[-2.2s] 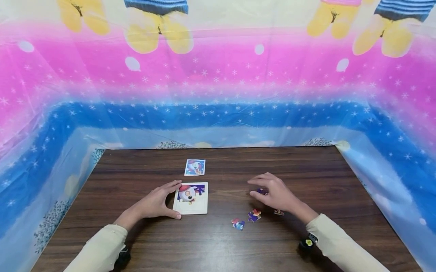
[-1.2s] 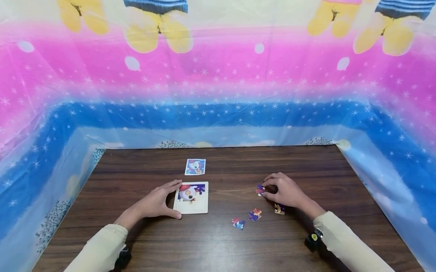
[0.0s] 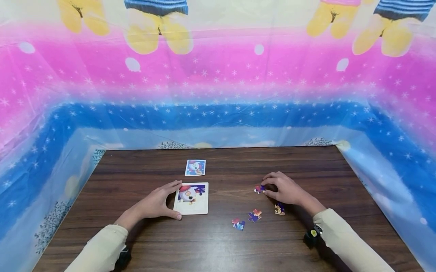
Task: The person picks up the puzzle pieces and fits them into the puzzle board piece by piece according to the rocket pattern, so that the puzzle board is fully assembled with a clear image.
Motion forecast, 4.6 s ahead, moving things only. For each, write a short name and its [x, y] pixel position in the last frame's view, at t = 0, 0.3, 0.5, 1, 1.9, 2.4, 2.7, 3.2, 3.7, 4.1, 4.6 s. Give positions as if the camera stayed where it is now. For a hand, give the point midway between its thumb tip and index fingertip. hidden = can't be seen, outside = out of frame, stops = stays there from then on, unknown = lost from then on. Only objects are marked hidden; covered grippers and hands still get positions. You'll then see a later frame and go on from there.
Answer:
red, white and purple puzzle piece: [260, 190] [254, 186] [248, 185] [229, 186] [202, 192] [200, 194] stops
right hand: [256, 186] [252, 184] [247, 183] [228, 186] [203, 191] [200, 193] [199, 193] [199, 194] [207, 191] [220, 197] [232, 211]

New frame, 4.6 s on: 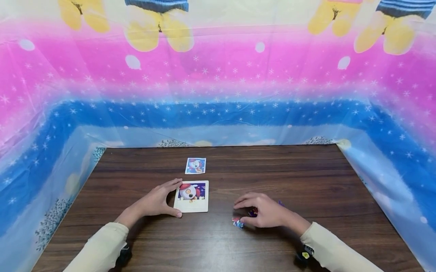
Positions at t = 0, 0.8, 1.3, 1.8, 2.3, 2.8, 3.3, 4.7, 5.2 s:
blue and red puzzle piece: [238, 222] [237, 222] [234, 221] [233, 220] [216, 206] [196, 202] [186, 201] [181, 205] [181, 205]
right hand: [232, 209] [233, 216] [230, 216] [230, 215] [214, 203] [196, 198] [186, 199] [180, 199] [180, 200]

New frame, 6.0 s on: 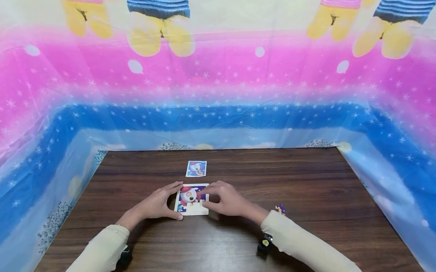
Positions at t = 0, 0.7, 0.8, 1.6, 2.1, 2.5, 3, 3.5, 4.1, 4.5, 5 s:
purple and orange puzzle piece: hidden [255, 218] [255, 218] [256, 216] [255, 217] [253, 214] [239, 204] [216, 203] [195, 204] [192, 206] [191, 207]
right hand: [198, 196] [240, 199] [243, 201] [249, 209] [251, 211] [249, 208] [237, 200] [214, 200] [196, 201] [192, 203] [192, 203]

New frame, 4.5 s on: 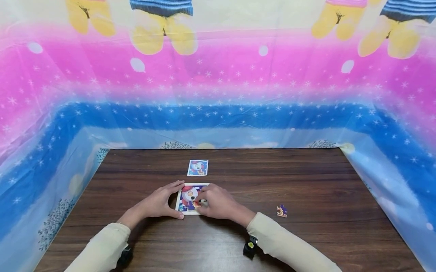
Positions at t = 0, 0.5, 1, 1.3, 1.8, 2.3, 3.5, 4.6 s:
purple puzzle piece with yellow flame: [282, 211] [282, 211] [282, 211] [282, 211] [282, 211] [282, 211] [281, 211] [238, 201]
right hand: [193, 202] [193, 203] [195, 199] [209, 195] [243, 194] [269, 199] [275, 208] [235, 199]

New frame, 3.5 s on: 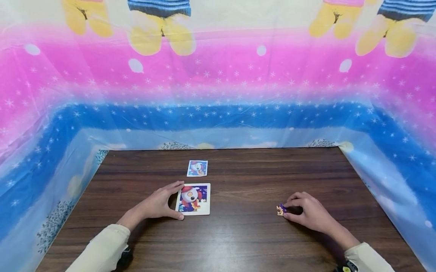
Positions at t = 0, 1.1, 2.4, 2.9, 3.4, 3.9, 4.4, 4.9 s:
purple puzzle piece with yellow flame: [281, 210] [238, 201] [201, 206] stops
right hand: [275, 207] [234, 199] [201, 203] stops

